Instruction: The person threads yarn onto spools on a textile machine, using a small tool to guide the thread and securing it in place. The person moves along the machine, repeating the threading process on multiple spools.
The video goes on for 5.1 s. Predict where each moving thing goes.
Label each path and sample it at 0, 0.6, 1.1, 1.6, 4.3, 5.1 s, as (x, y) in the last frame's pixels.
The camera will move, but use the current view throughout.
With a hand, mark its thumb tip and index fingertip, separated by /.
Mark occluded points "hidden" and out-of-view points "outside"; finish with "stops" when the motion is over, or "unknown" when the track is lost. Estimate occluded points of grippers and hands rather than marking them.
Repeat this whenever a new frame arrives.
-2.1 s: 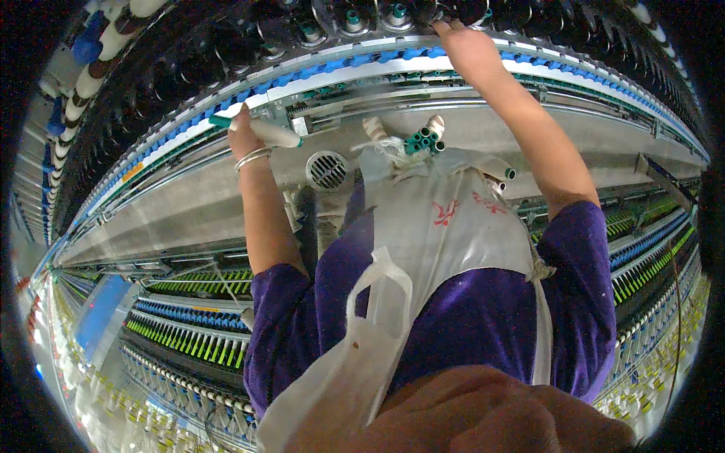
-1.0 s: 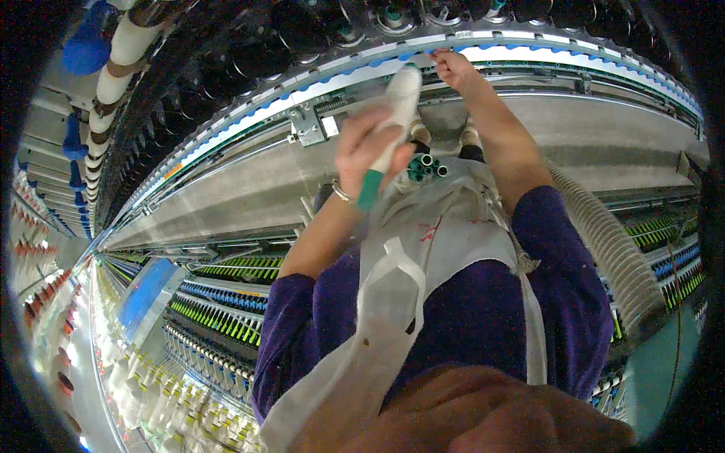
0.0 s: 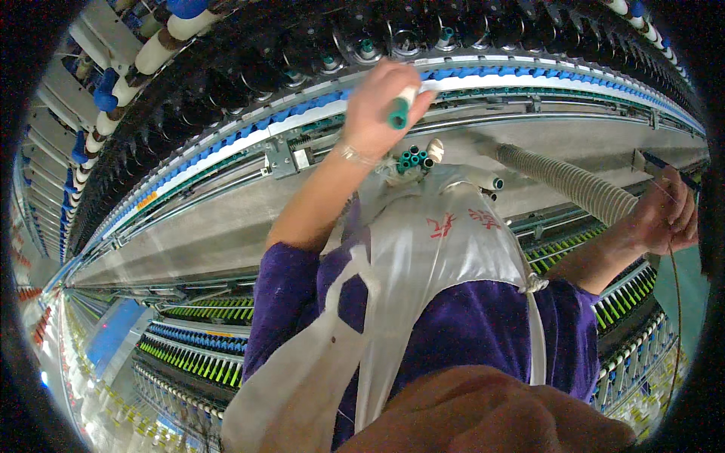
white yarn bobbin on green tube: (402, 104) (235, 192) (216, 156) (315, 136) hidden hidden
left hand: (427, 100)/(417, 86) (223, 156)/(239, 173) (222, 140)/(225, 143) (320, 135)/(314, 125) (281, 227)/(279, 222) (235, 284)/(237, 285)
right hand: (694, 235)/(683, 239) (471, 81)/(470, 74) (438, 66)/(423, 47) (458, 53)/(473, 51) outside outside

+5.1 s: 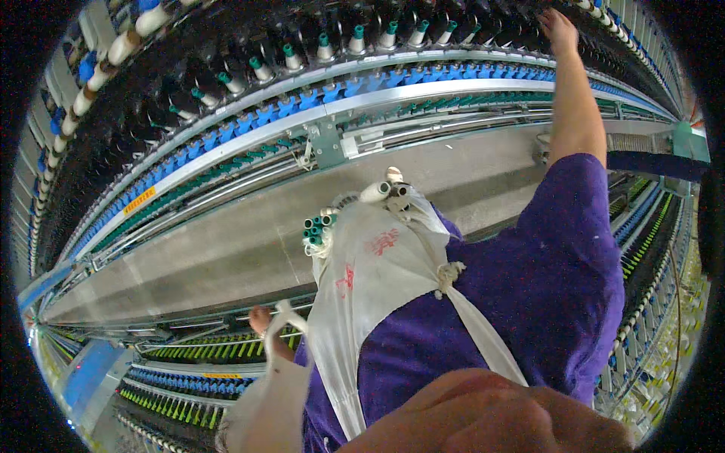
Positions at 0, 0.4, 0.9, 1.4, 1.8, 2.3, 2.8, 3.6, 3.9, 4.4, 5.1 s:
white yarn bobbin on green tube: hidden hidden hidden hidden hidden hidden (172, 127) (120, 228) (148, 230) (139, 226) (149, 221)
left hand: (258, 302)/(260, 304) (371, 136)/(372, 134) (547, 189)/(543, 192) (322, 176)/(307, 157) (323, 243)/(295, 237) (225, 213)/(226, 217) (170, 127)/(155, 122) (81, 178)/(95, 169) (116, 175)/(130, 172) (113, 181)/(124, 171) (128, 164)/(146, 160)
right hand: (554, 9)/(548, 6) (471, 141)/(457, 145) (528, 26)/(514, 27) outside outside (479, 75)/(477, 73) (265, 205)/(256, 190) (138, 180)/(150, 184) (130, 202)/(137, 199) (119, 197)/(132, 202) (130, 205)/(138, 200)

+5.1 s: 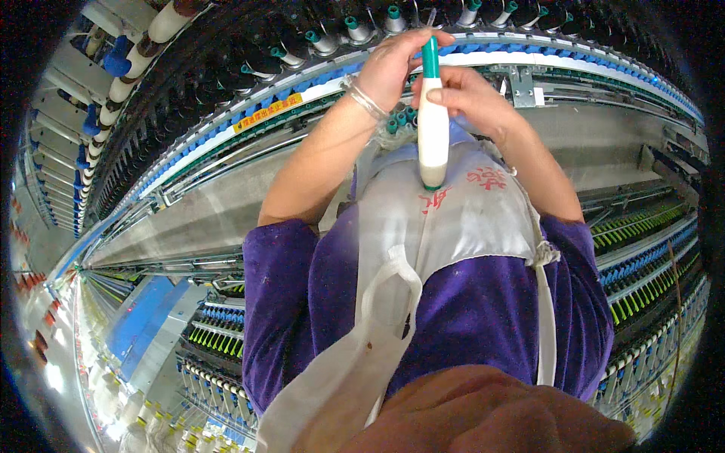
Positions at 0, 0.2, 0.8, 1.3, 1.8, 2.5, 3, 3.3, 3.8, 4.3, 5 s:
white yarn bobbin on green tube: (433, 116) (435, 116) (431, 65) (400, 94) (252, 151) (251, 140) (240, 128) (255, 124) (348, 136) (438, 72) (444, 65)
left hand: (420, 32)/(445, 39) (425, 30)/(452, 39) (434, 92)/(428, 44) (415, 106)/(406, 99) (244, 120)/(256, 138) (245, 115)/(248, 124) (233, 108)/(233, 117) (243, 118)/(247, 118) (366, 135)/(353, 120) (458, 85)/(461, 67) (452, 85)/(459, 78)
right hand: (428, 85)/(416, 83) (432, 71)/(418, 71) (524, 10)/(519, 8) (498, 13)/(482, 15) (455, 41)/(453, 33) (459, 48)/(453, 24) (455, 35)/(450, 26) (475, 50)/(471, 44) (422, 66)/(416, 67) (562, 104)/(556, 112) (610, 152)/(612, 147)

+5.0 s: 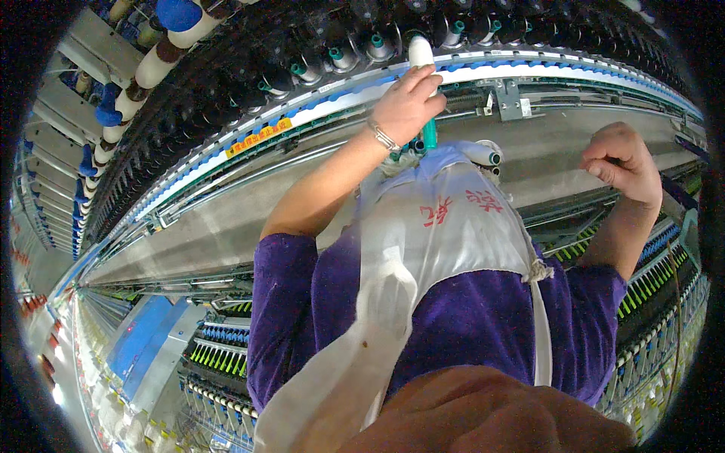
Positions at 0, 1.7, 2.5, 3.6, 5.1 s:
white yarn bobbin on green tube: (424, 88) (409, 36) (409, 36) hidden hidden
left hand: (432, 110)/(438, 102) (412, 121)/(406, 110) (336, 214)/(334, 210) (245, 269)/(242, 260) (112, 211)/(109, 207)

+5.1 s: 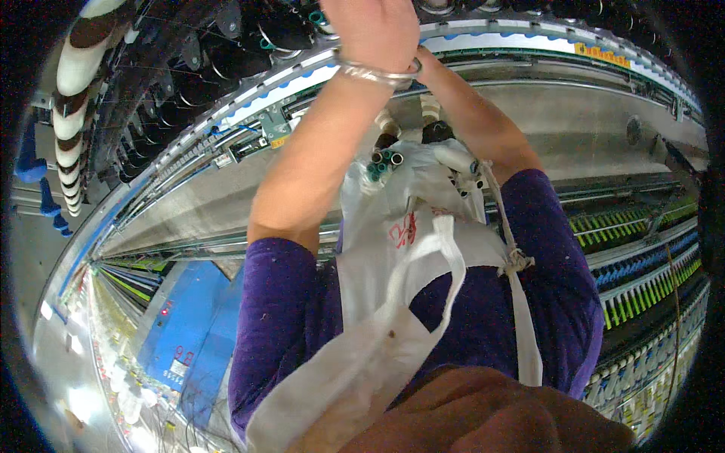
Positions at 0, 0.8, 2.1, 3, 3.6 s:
white yarn bobbin on green tube: hidden (285, 230) (368, 204) (247, 150) (404, 108)
left hand: outside (266, 46)/(297, 33) (435, 105)/(459, 126) (213, 116)/(239, 117) (441, 81)/(430, 61)
right hand: (394, 50)/(394, 49) (352, 179)/(353, 156) (487, 41)/(484, 49) (448, 30)/(432, 7) outside/(536, 10)

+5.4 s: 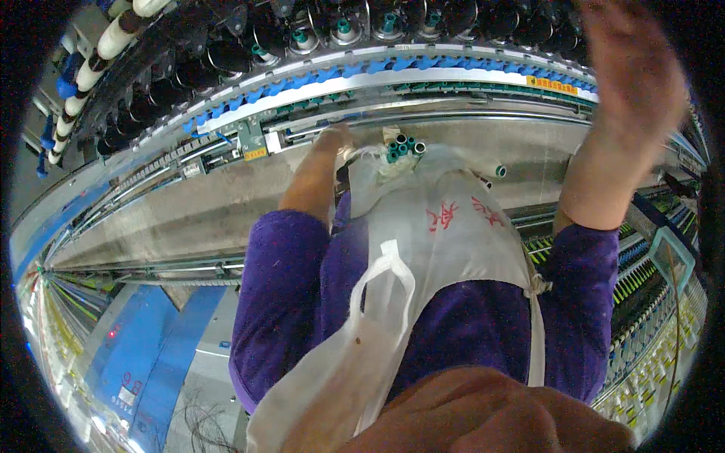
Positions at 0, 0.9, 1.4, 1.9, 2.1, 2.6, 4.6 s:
left hand: (356, 129)/(347, 120) (302, 262)/(303, 262) (230, 285)/(233, 284) (271, 287)/(277, 287) (209, 282)/(214, 283) (123, 258)/(123, 254) unknown

